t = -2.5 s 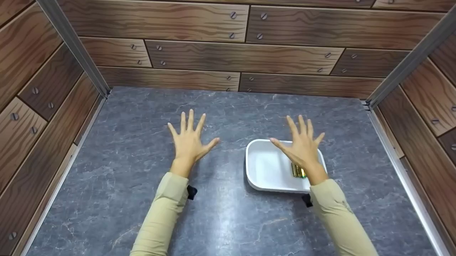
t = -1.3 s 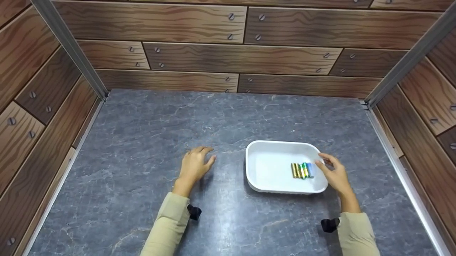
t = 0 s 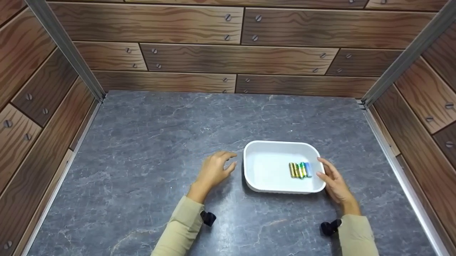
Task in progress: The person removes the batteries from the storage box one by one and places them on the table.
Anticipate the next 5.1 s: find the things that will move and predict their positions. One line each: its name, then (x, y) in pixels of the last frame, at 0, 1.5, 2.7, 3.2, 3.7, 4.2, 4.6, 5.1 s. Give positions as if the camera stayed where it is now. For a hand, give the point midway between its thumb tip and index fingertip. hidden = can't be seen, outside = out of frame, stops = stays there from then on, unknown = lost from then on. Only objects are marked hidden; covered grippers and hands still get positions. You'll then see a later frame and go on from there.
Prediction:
white plastic storage box: (284, 167) (270, 166) stops
gold and black battery: (291, 170) (291, 170) (276, 169) (277, 168) (277, 167) (277, 164) (274, 163) (271, 161)
left hand: (243, 161) (270, 171) (282, 171) (284, 172) (283, 172) (284, 170) (282, 167) (277, 164)
right hand: (320, 168) (308, 166) stops

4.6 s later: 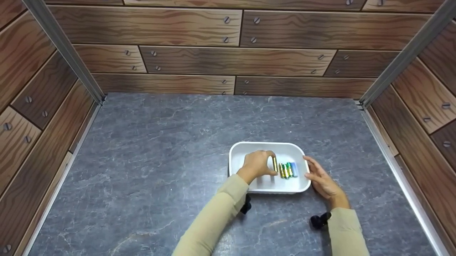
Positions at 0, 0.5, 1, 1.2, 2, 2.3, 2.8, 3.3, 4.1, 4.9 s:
gold and black battery: (274, 164) (271, 161) (263, 158) (258, 157) (242, 159) (233, 160) (224, 163) (220, 166) stops
left hand: (281, 168) (277, 165) (269, 163) (266, 162) (250, 162) (241, 164) (234, 166) (229, 170) (224, 171) (225, 170)

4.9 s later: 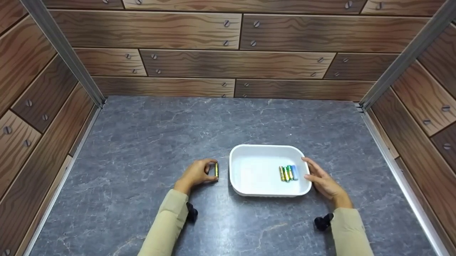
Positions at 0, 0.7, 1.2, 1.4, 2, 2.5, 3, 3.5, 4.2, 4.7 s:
left hand: (225, 173) (229, 162) (238, 161) (241, 162) (250, 166) (262, 172) (272, 175) (276, 175) (280, 175) (281, 177)

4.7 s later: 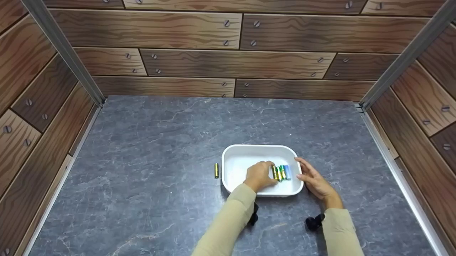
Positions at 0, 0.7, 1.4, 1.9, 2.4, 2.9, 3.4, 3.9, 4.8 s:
gold and black battery: (274, 173) (273, 172) (275, 170) (271, 169) (266, 169) (256, 170) (245, 168) (239, 166) (225, 166)
left hand: (281, 176) (280, 176) (282, 175) (278, 174) (273, 174) (264, 174) (253, 172) (247, 170) (233, 170)

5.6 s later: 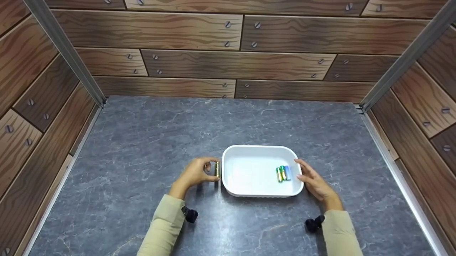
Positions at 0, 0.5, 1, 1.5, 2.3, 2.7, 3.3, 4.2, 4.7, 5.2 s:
left hand: (227, 173) (224, 174) (221, 174) (220, 173) (223, 165) (229, 163) (244, 166) (264, 172) (273, 176) (279, 175)

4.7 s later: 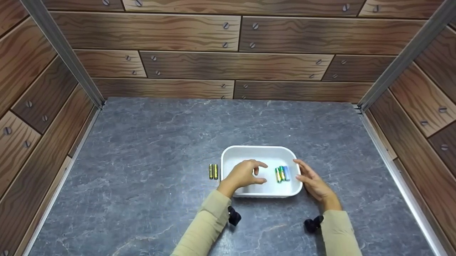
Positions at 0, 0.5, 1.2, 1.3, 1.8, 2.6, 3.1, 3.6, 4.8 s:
green and gold battery: (278, 175) (278, 175) (278, 174) (278, 174) (277, 174) (277, 175) (278, 172) (280, 170) (268, 168)
left hand: (272, 176) (278, 176) (284, 179) (284, 179) (282, 178) (283, 180) (284, 176) (286, 173) (274, 172)

